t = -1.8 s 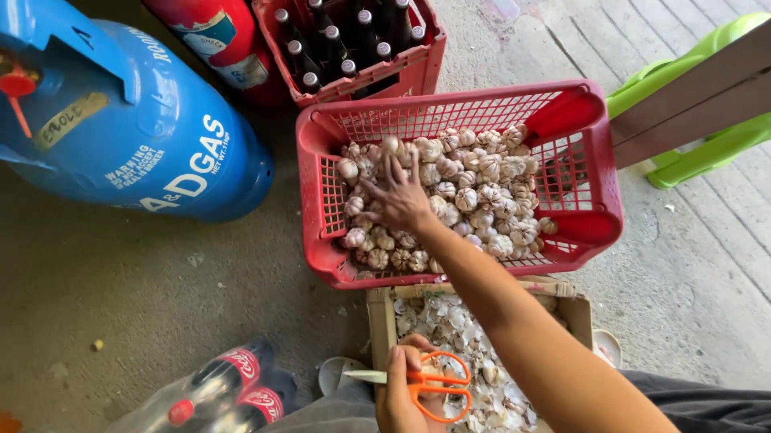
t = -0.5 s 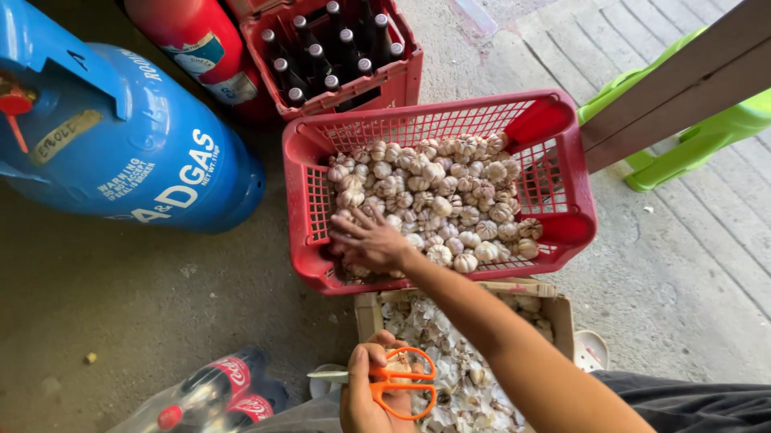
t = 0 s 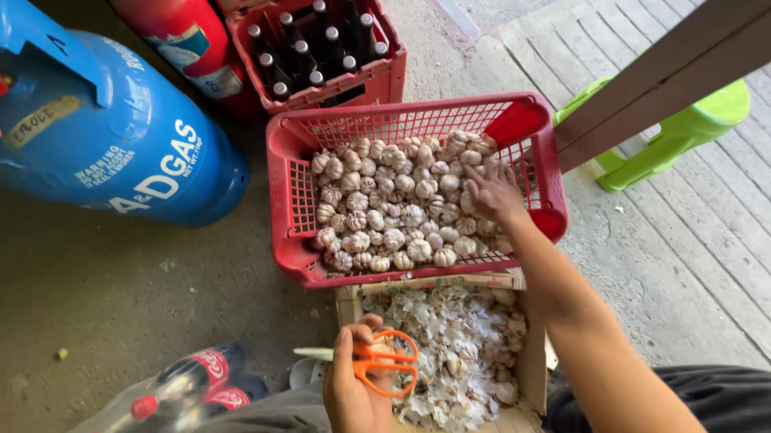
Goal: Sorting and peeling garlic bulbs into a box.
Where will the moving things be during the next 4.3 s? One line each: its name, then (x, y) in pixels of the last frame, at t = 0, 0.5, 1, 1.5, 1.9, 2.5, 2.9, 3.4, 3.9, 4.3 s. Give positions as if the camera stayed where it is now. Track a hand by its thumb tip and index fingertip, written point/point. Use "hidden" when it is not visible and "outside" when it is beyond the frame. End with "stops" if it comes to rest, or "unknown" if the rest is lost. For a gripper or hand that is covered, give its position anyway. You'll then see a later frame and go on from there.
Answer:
orange-handled scissors: (363, 358) (387, 347) (387, 353) (452, 332) (484, 368) (484, 367) (482, 366) (479, 377) (483, 363) (492, 358)
garlic bulb: (381, 352) (401, 357) (401, 353) (418, 346) (430, 340) (445, 334) (442, 332) (434, 321) (441, 316) (445, 314)
left hand: (340, 335)/(365, 341) (365, 323)/(387, 333) (363, 327)/(386, 337) (438, 309)/(458, 319) (471, 331)/(483, 348) (433, 312)/(448, 312) (425, 317)/(434, 310) (422, 305)/(424, 305) (430, 302)/(436, 295) (438, 308)/(443, 295)
right hand: (467, 182)/(466, 161) (402, 223)/(397, 224) (405, 218)/(411, 217) (505, 350)/(483, 322) (500, 418)/(494, 375) (475, 388)/(475, 349) (477, 377)/(476, 353) (480, 391)/(477, 351) (482, 379)/(481, 344) (489, 377)/(486, 343)

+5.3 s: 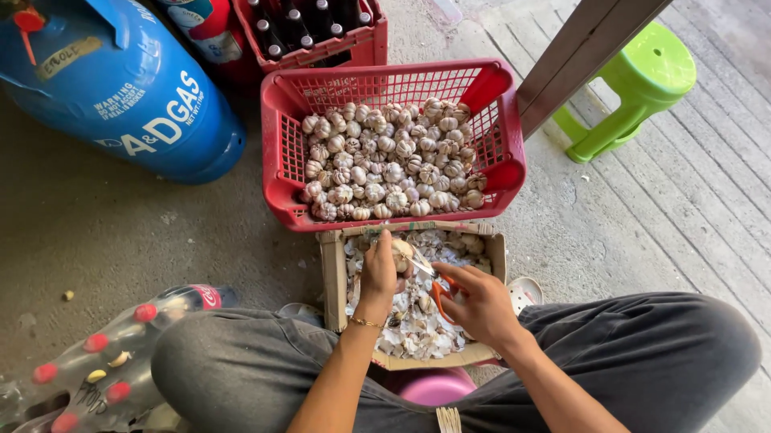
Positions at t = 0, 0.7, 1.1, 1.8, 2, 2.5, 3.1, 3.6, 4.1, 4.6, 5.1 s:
orange-handled scissors: (437, 283) (443, 286) (446, 283) (451, 282) (454, 280) (455, 284) (454, 270) (448, 273) (446, 275) (461, 271) (460, 260)
garlic bulb: (401, 255) (411, 262) (407, 257) (413, 262) (427, 276) (419, 261) (412, 240) (417, 244) (417, 251) (411, 244) (438, 265)
left hand: (384, 231)/(408, 255) (397, 238)/(418, 259) (392, 230)/(412, 258) (401, 231)/(423, 264) (421, 244)/(437, 278) (402, 230)/(429, 258) (403, 231)/(419, 232) (407, 233)/(425, 234) (409, 232)/(423, 251) (400, 231)/(416, 230) (440, 253)/(443, 248)
right hand: (436, 296)/(435, 265) (438, 290)/(437, 270) (446, 293)/(442, 266) (454, 293)/(446, 268) (455, 290)/(453, 267) (457, 292)/(448, 265) (456, 283)/(453, 254) (450, 285)/(447, 257) (447, 289)/(447, 262) (459, 280)/(462, 259) (449, 269)/(459, 245)

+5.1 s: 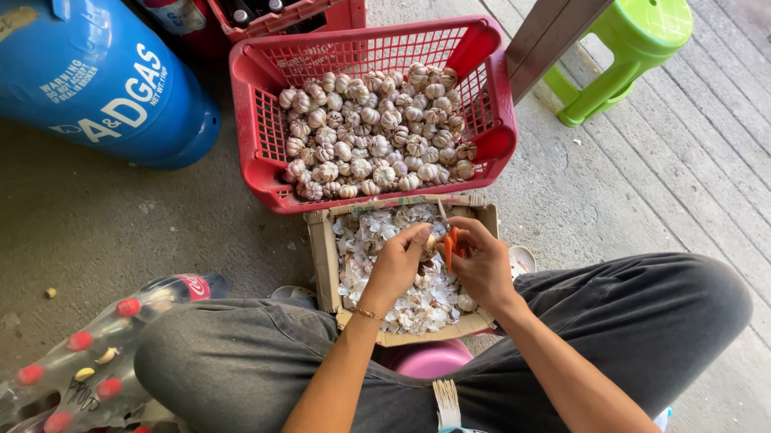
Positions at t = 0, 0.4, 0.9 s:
orange-handled scissors: (449, 238) (458, 226) (437, 253)
garlic bulb: (428, 244) (417, 238) (401, 223)
left hand: (428, 232)/(432, 226) (414, 225)/(426, 221) (395, 211)/(402, 221)
right hand: (439, 248)/(448, 222) (452, 238)/(457, 215) (437, 261)/(436, 240)

